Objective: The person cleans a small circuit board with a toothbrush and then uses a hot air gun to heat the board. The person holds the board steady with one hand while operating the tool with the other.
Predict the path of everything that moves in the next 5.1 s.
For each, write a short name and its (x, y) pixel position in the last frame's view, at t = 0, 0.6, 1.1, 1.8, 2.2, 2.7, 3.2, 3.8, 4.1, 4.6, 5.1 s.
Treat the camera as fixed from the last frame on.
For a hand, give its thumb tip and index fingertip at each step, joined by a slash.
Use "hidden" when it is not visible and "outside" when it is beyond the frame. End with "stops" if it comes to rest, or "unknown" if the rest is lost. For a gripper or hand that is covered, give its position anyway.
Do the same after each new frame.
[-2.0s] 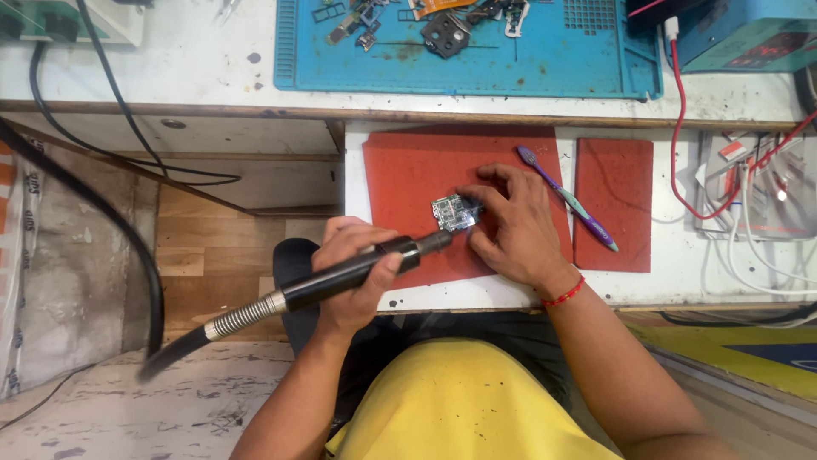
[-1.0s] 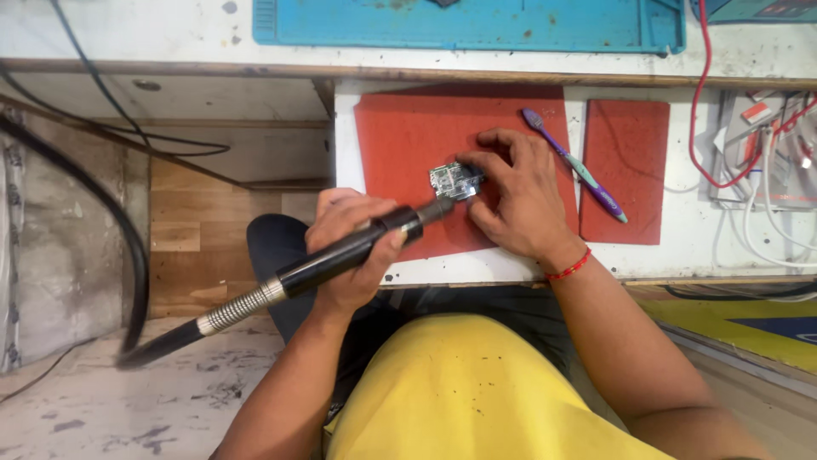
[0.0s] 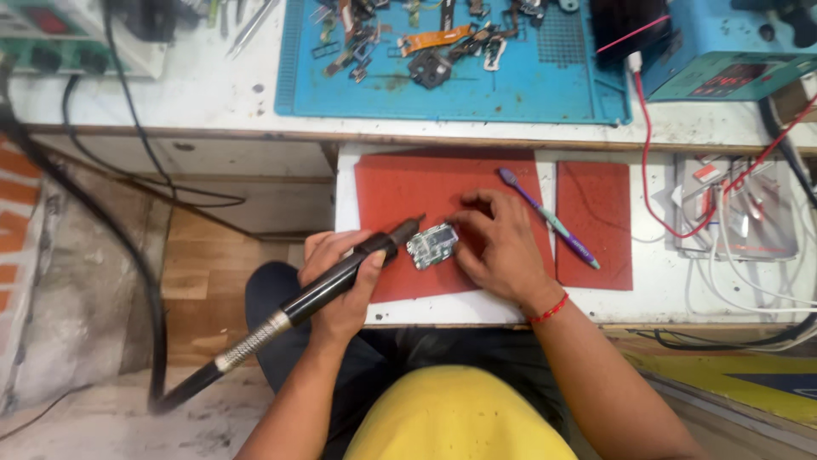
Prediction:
black hot air gun handpiece: (329, 285) (330, 288) (326, 289) (328, 277) (321, 284) (320, 280) (315, 277) (322, 289) (308, 280) (313, 277) (318, 272)
small circuit board: (431, 245) (428, 238) (426, 235) (427, 235) (423, 238) (428, 233) (427, 232) (437, 216) (435, 220) (434, 227) (430, 234)
left hand: (389, 253)/(375, 235) (390, 264)/(375, 243) (385, 262)/(372, 242) (387, 259)/(372, 239) (384, 260)/(371, 238) (381, 256)/(368, 237) (376, 249)/(363, 232) (380, 262)/(368, 241) (370, 250)/(362, 239) (371, 249)/(364, 238) (377, 248)/(364, 233)

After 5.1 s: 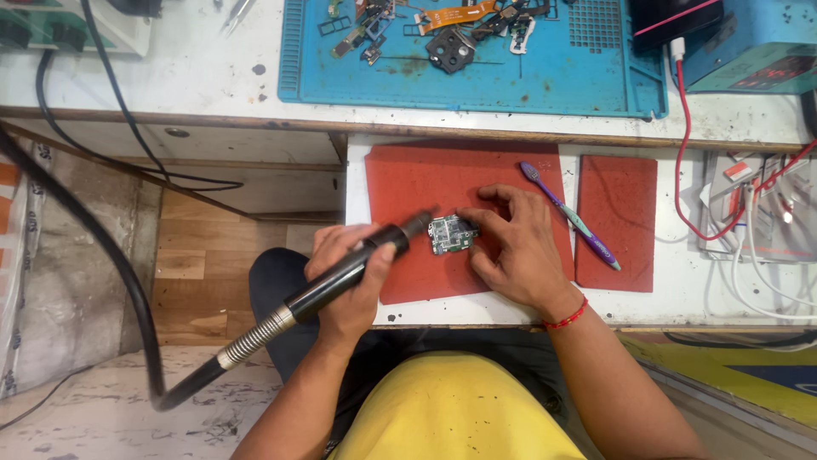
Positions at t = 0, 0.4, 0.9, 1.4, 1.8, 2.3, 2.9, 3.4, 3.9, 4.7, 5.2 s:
black hot air gun handpiece: (337, 277) (350, 287) (340, 277) (338, 279) (340, 286) (341, 279) (355, 291) (352, 291) (352, 291) (340, 281) (336, 283)
left hand: (400, 253)/(385, 235) (412, 271)/(396, 244) (403, 258)/(387, 239) (397, 254)/(382, 234) (403, 263)/(387, 240) (406, 260)/(389, 238) (415, 269)/(396, 243) (412, 270)/(394, 244) (409, 268)/(392, 243) (402, 259)/(383, 235) (397, 252)/(378, 233)
right hand: (478, 247)/(463, 211) (478, 246)/(473, 204) (475, 242)/(472, 211) (474, 243)/(466, 213) (474, 240)/(468, 213) (475, 235)/(466, 208) (472, 239)/(464, 208) (472, 236)/(466, 208) (473, 230)/(469, 202) (468, 235)/(470, 206) (468, 234)/(472, 206)

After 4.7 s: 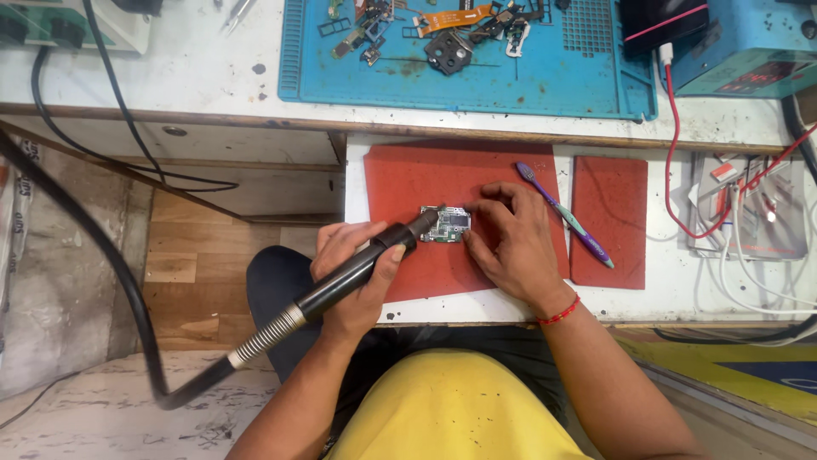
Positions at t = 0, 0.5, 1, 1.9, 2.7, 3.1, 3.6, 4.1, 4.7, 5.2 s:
right hand: (468, 234)/(470, 205) (468, 233)/(472, 206) (456, 246)/(479, 229) (472, 242)/(466, 204) (484, 215)/(475, 195) (481, 221)/(470, 204) (479, 224)/(469, 206) stops

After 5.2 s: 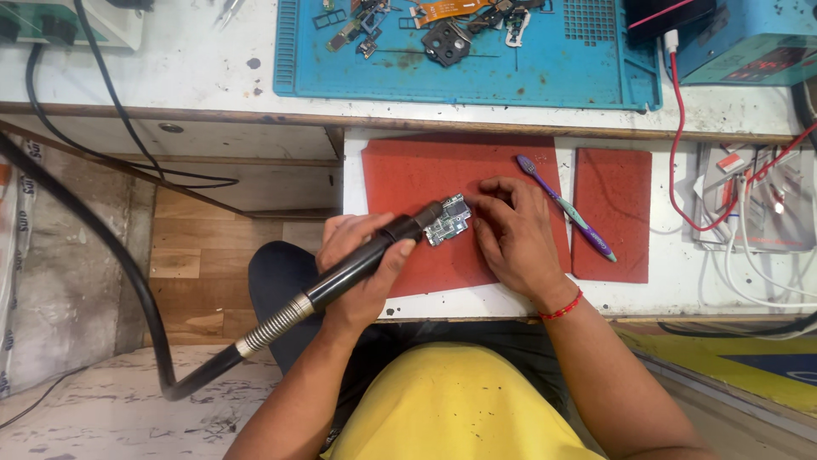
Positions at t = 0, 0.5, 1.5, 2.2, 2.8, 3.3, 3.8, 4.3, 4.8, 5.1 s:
black hot air gun handpiece: (356, 266) (358, 279) (334, 270) (329, 272) (351, 277) (355, 274) (361, 278) (350, 268) (356, 278) (335, 273)
left hand: (417, 251)/(394, 226) (418, 258)/(397, 231) (388, 248)/(388, 236) (392, 245)/(383, 233) (408, 258)/(394, 233) (414, 254)/(395, 229) (422, 262)/(400, 233) (416, 253)/(399, 228) (416, 254)/(397, 231) (395, 245)/(380, 228)

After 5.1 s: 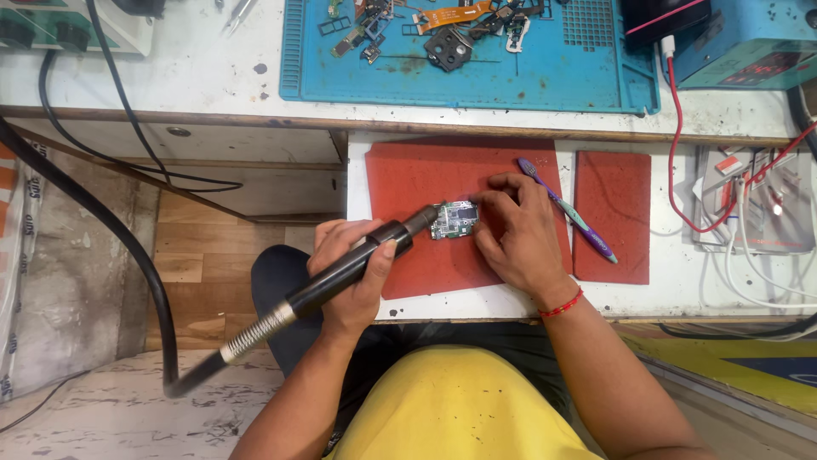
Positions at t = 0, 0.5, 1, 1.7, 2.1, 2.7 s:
black hot air gun handpiece: (340, 275) (341, 273) (353, 280) (352, 273) (348, 266) (358, 274)
left hand: (399, 247)/(383, 231) (395, 246)/(385, 232) (410, 258)/(394, 237) (411, 250)/(395, 232) (408, 250)/(392, 230) (418, 255)/(400, 231)
right hand: (480, 225)/(477, 197) (478, 235)/(466, 196) (486, 232)/(467, 196) (495, 217)/(486, 188) stops

